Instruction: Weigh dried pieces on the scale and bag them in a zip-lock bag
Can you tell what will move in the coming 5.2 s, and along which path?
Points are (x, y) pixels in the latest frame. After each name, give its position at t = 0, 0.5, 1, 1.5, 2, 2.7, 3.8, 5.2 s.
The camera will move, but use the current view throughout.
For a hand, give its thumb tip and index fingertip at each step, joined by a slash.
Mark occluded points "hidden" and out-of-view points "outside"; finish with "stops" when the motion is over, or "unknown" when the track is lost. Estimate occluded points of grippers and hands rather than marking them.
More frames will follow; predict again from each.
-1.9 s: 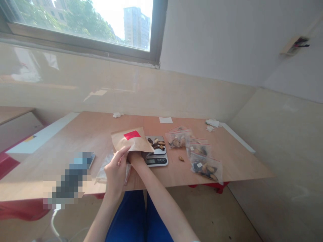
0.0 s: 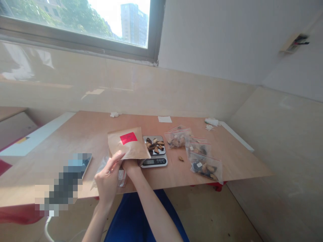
brown paper pouch with red label: (128, 144) (128, 142) (120, 122) stops
small brown dried piece: hidden (126, 158) (168, 164) (170, 160) hidden hidden hidden hidden
left hand: (122, 160)/(122, 154) (122, 152)/(122, 147) (106, 115)/(95, 113) (128, 156)/(131, 150) (128, 156)/(130, 150) (127, 156)/(130, 151) (125, 154)/(128, 148) (125, 154)/(128, 148)

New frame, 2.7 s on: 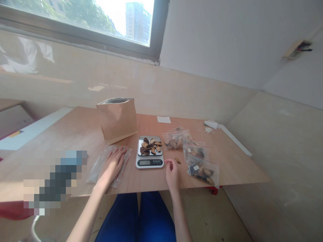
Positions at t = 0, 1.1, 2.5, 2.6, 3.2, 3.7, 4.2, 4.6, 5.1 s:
dark dried slice: hidden hidden hidden hidden hidden hidden hidden (160, 143) (164, 150)
right hand: (169, 162)/(165, 163) (159, 148)/(159, 148) (180, 158)/(173, 161) (180, 158)/(173, 161) (178, 159)/(172, 162) (173, 151)/(166, 153) (164, 140)/(161, 140) (161, 137)/(157, 138) (173, 153)/(170, 151)

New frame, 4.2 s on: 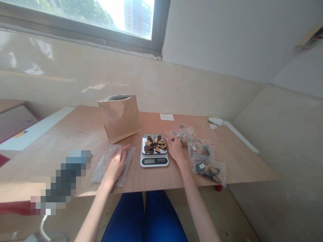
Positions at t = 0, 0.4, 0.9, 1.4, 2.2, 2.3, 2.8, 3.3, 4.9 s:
clear zip-lock bag with red seal: (113, 165) (113, 165) (113, 165) (113, 165) (113, 161) (113, 156) (110, 152) (121, 159) (130, 150)
dark dried slice: hidden (165, 141) (169, 148) stops
left hand: (126, 152)/(129, 146) (125, 152)/(129, 146) (126, 152)/(130, 147) (126, 152)/(130, 147) (122, 152)/(125, 144) (120, 152)/(123, 143) (102, 160)/(110, 147) (119, 166)/(118, 149) (114, 147)/(120, 146)
right hand: (168, 138)/(165, 138) (165, 135)/(161, 136) (178, 151)/(174, 149) (172, 146)/(171, 144) (175, 140)/(172, 137) (166, 144)/(161, 142) (109, 170)/(106, 167) (118, 165)/(120, 166) (158, 148)/(158, 140)

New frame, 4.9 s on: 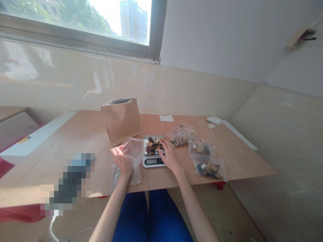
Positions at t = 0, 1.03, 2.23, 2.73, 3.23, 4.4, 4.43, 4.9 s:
bunch of brown and tan dried pieces: (154, 146) (151, 144) (151, 147) (151, 147) (152, 141) (151, 139) (151, 139) (151, 141)
right hand: (159, 148)/(159, 141) (151, 135)/(149, 133) (149, 156)/(144, 152) (147, 157)/(144, 154) (152, 137)/(150, 137) (147, 132)/(144, 131) (146, 135)/(145, 132) (148, 140)/(145, 140)

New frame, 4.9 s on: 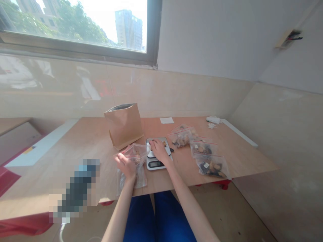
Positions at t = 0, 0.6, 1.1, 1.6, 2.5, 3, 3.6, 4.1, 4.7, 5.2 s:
clear zip-lock bag with red seal: (135, 156) (135, 156) (134, 156) (134, 149) (152, 160) (155, 175) (150, 175) (160, 181) (157, 180) (157, 178)
bunch of brown and tan dried pieces: (153, 144) (152, 141) (135, 154) (136, 149) (151, 160) (157, 176) (148, 178) (164, 184) (162, 184) (161, 180)
left hand: (118, 154)/(124, 153) (119, 154)/(124, 152) (119, 155)/(124, 153) (121, 144)/(124, 144) (134, 156)/(134, 151) (135, 162)/(135, 170) (126, 163)/(128, 174) (139, 168)/(140, 178) (139, 163)/(142, 170) (139, 163)/(141, 163)
right hand: (151, 143)/(148, 143) (147, 141)/(144, 138) (156, 142)/(151, 139) (155, 138)/(152, 137) (163, 154)/(162, 155) (176, 151)/(168, 155) (165, 175)/(161, 164) (181, 162)/(176, 165) (180, 165)/(174, 166) (166, 182)/(165, 166)

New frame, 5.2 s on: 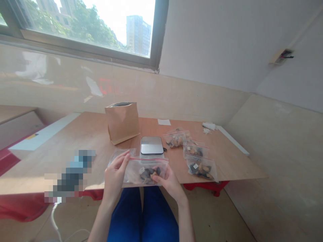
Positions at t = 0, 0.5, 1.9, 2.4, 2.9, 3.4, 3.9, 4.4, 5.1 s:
clear zip-lock bag with red seal: (146, 171) (147, 171) (152, 173) (149, 174) (151, 174) (151, 173) (152, 175) (152, 176) (151, 179)
bunch of brown and tan dried pieces: (150, 173) (150, 174) (156, 175) (154, 176) (154, 176) (153, 175) (154, 177) (154, 178) (152, 181)
left hand: (131, 156)/(133, 156) (132, 158)/(135, 155) (134, 163)/(134, 162) (131, 163)/(131, 163) (135, 164)/(136, 163) (135, 166)/(135, 164) (139, 167)/(140, 165) (142, 168)/(142, 165) (144, 170)/(144, 171)
right hand: (153, 175)/(156, 162) (161, 167)/(160, 160) (176, 161)/(168, 167) (168, 163)/(167, 165) (168, 163)/(164, 160) (164, 165)/(162, 168) (166, 163)/(161, 166) (167, 163)/(161, 166) (162, 168)/(161, 171)

